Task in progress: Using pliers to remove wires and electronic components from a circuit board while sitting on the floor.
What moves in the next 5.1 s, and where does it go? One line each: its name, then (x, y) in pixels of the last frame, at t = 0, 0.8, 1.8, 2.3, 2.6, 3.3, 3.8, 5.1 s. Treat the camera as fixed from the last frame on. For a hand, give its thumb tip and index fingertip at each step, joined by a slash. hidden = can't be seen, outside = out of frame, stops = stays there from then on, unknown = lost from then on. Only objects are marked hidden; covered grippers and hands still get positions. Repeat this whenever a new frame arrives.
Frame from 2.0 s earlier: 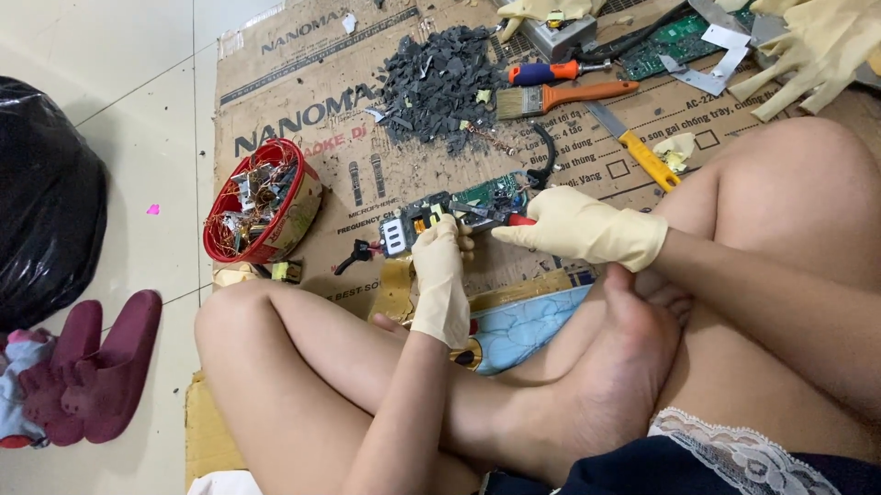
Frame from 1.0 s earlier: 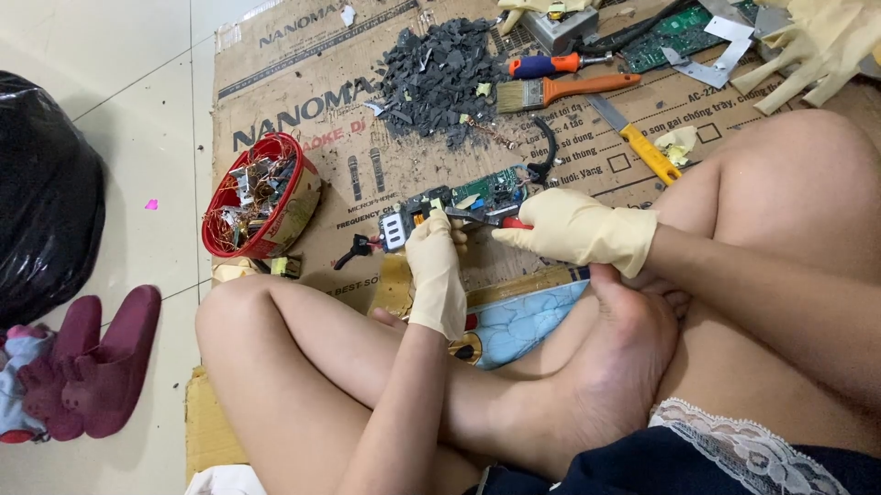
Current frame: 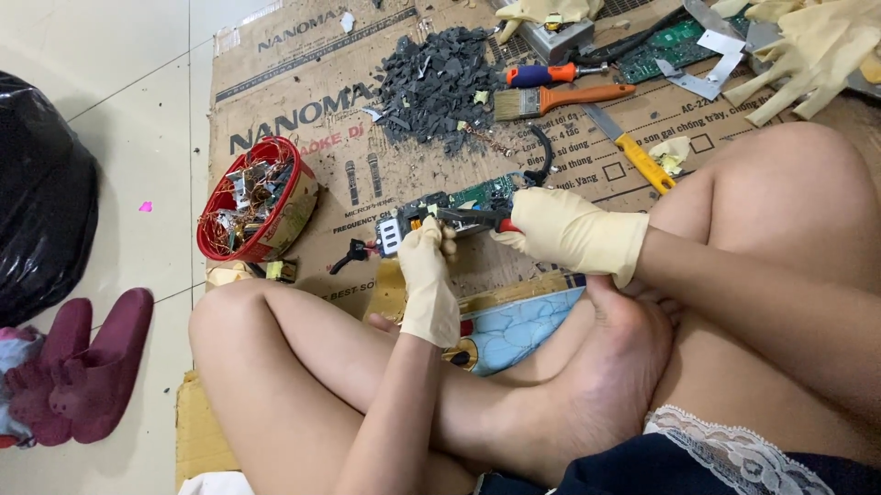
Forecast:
left hand: (426, 217)/(446, 230) (426, 211)/(451, 224) (420, 202)/(441, 219) (422, 204)/(445, 216) (425, 209)/(446, 224) (433, 209)/(453, 226) (431, 205)/(453, 218) (434, 201)/(454, 213)
right hand: (507, 249)/(529, 229) (504, 240)/(529, 225) (501, 246)/(513, 251) (505, 249)/(521, 250) (511, 255)/(534, 257) (516, 238)/(535, 235) (513, 238)/(522, 238) (515, 242)/(528, 242)

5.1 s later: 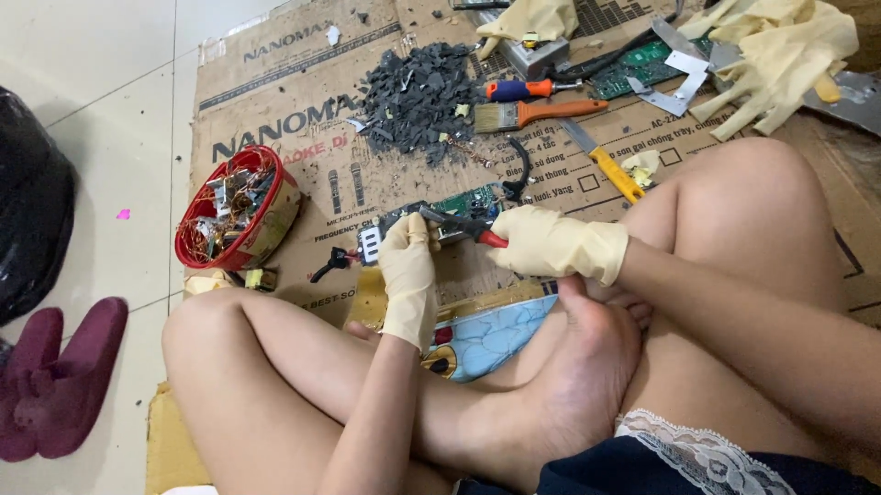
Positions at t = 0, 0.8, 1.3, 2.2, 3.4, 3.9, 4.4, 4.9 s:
red and black pliers: (479, 232) (490, 214) (487, 217) (497, 206) (499, 223) (500, 223) (497, 221) (500, 210)
small copper coil with yellow tape: (420, 213) (425, 200) (425, 199) (431, 199) stops
left hand: (413, 213)/(432, 225) (414, 197)/(436, 205) (416, 195)/(436, 207) (427, 201)/(431, 196) (437, 211)/(448, 218) (425, 205)/(445, 214) (419, 201)/(436, 210) (426, 203)/(440, 204)
right hand: (491, 253)/(504, 254) (498, 233)/(504, 230) (493, 244)/(504, 256) (507, 222)/(522, 216) (521, 243)/(508, 229) (520, 236)/(497, 202) (512, 241)/(506, 224) (529, 223)/(503, 189)

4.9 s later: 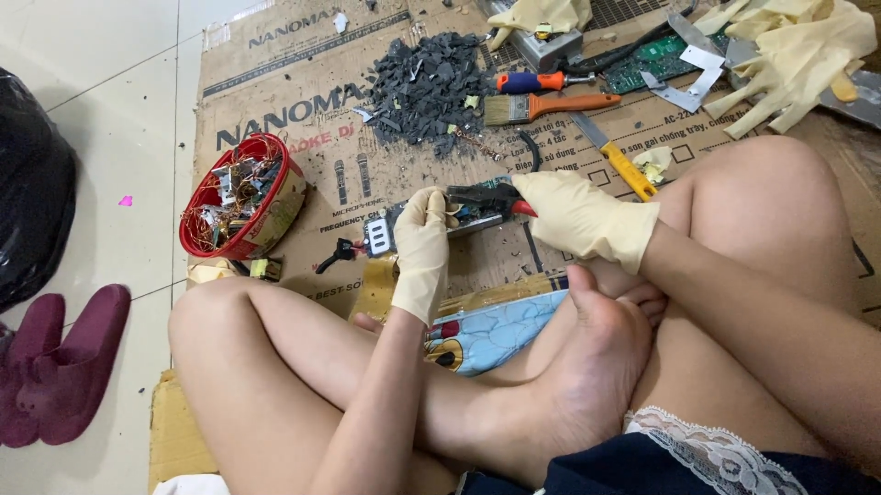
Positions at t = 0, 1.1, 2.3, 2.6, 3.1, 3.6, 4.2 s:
red and black pliers: (511, 202) (510, 198) (513, 206) (514, 206) (527, 160) (486, 157) (504, 189)
small copper coil with yellow tape: (445, 194) (443, 195) (449, 196) (446, 198) (469, 124) (458, 75) hidden
left hand: (437, 193)/(451, 194) (433, 192)/(442, 193) (442, 196)/(449, 197) (437, 195)/(453, 202) (482, 183)/(467, 171) (542, 266)/(514, 234) (509, 272)/(504, 267)
right hand: (540, 215)/(514, 181) (541, 211)/(528, 179) (540, 213)/(517, 191) (522, 219)/(529, 207) (535, 188)/(532, 189) (451, 190)/(468, 187) (465, 237)/(479, 234)

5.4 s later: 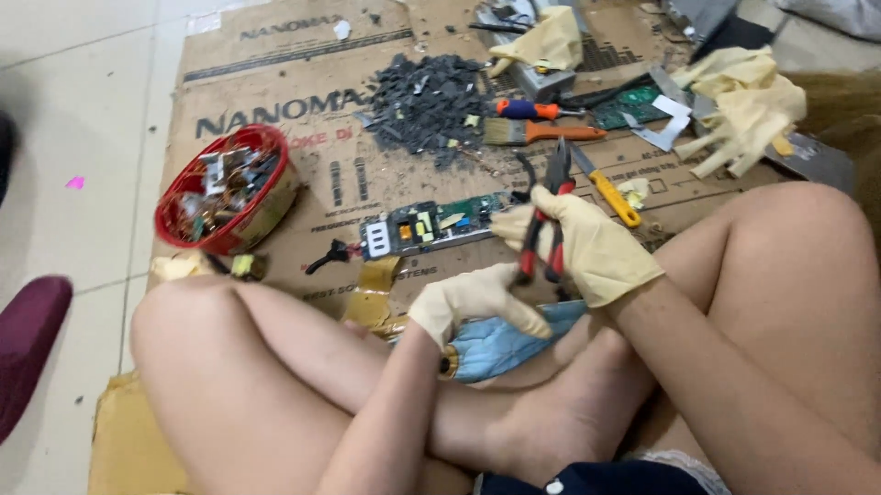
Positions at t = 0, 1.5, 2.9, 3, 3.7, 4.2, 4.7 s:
red and black pliers: (549, 201) (567, 236) (487, 242) (490, 241) (489, 247) (558, 241) (533, 260)
small copper coil with yellow tape: hidden (464, 228) (421, 224) (422, 223) (426, 215) (440, 211) (451, 213)
left hand: (530, 331)/(554, 288) (460, 228)/(462, 223) (405, 222)/(424, 227) (412, 223)/(427, 231) (414, 214)/(430, 219) (424, 209)/(446, 205) (440, 212)/(459, 207)
right hand: (533, 186)/(513, 210) (546, 226)/(552, 233) (527, 262)/(498, 209) (533, 270)/(504, 199) (509, 272)/(488, 229) (543, 245)/(547, 243) (514, 244)/(528, 261)

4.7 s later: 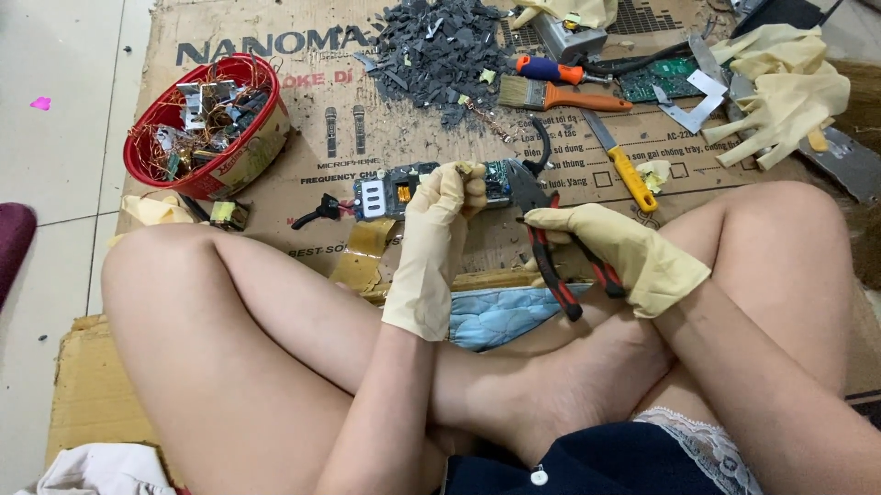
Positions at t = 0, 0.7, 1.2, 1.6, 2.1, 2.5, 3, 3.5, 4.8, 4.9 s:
red and black pliers: (548, 228) (545, 195) (536, 205) (530, 216) (516, 214) (520, 221) (518, 226) (522, 223) (513, 232) (516, 236)
left hand: (452, 166)/(472, 163) (459, 165)/(478, 178) (447, 165)/(466, 171) (441, 169)/(460, 181) (448, 174)/(449, 180) (453, 172)/(452, 201) (451, 175)/(453, 173) (457, 175)/(458, 172) (465, 186)/(464, 181) (467, 189)/(468, 186)
right hand: (528, 210)/(542, 229) (523, 191)/(545, 230) (521, 213)/(538, 230) (504, 216)/(534, 250) (506, 243)/(518, 238) (507, 251)/(528, 258) (504, 242)/(532, 268) (516, 242)/(536, 252) (505, 262)/(520, 241) (518, 279)/(525, 249)

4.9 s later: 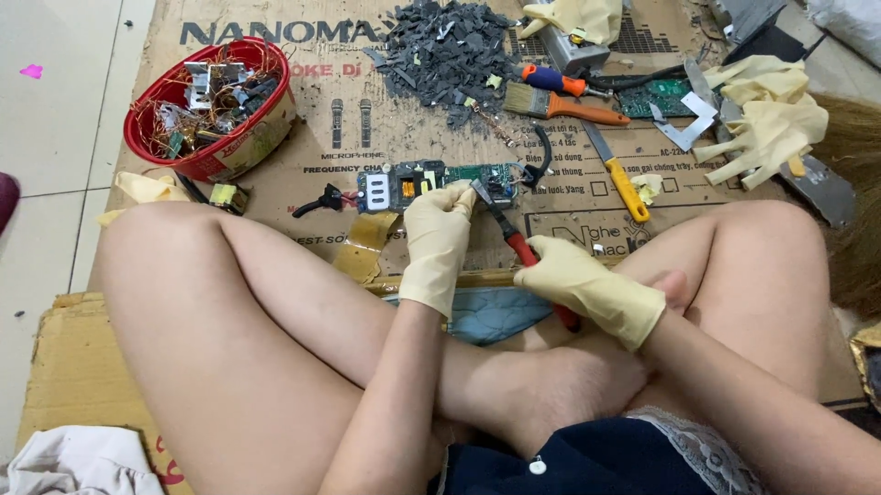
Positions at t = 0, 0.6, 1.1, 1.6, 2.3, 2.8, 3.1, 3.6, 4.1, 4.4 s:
red and black pliers: (515, 241) (512, 225) (516, 224) (518, 205) (506, 242) (506, 238) (498, 234) (567, 241) (546, 254) (544, 254)
small copper coil with yellow tape: (474, 186) (472, 175) (474, 175) (487, 151) (470, 207) (458, 247) (464, 235) (474, 214) (499, 196) (507, 205)
left hand: (472, 191)/(472, 188) (471, 177)/(481, 186) (471, 181)/(468, 175) (489, 153)/(468, 182) (546, 250)/(520, 274) (448, 218)/(440, 230) (463, 227)/(456, 230) (475, 215)/(467, 214) (499, 219)/(482, 189) (500, 225)/(486, 199)
right hand: (515, 282)/(522, 254) (520, 267)/(515, 238) (529, 285)/(516, 239) (513, 263)/(507, 243) (518, 254)/(504, 253) (487, 282)/(493, 269) (493, 277)/(489, 249) (564, 241)/(562, 239) (540, 212)/(552, 197) (527, 196)/(538, 188)

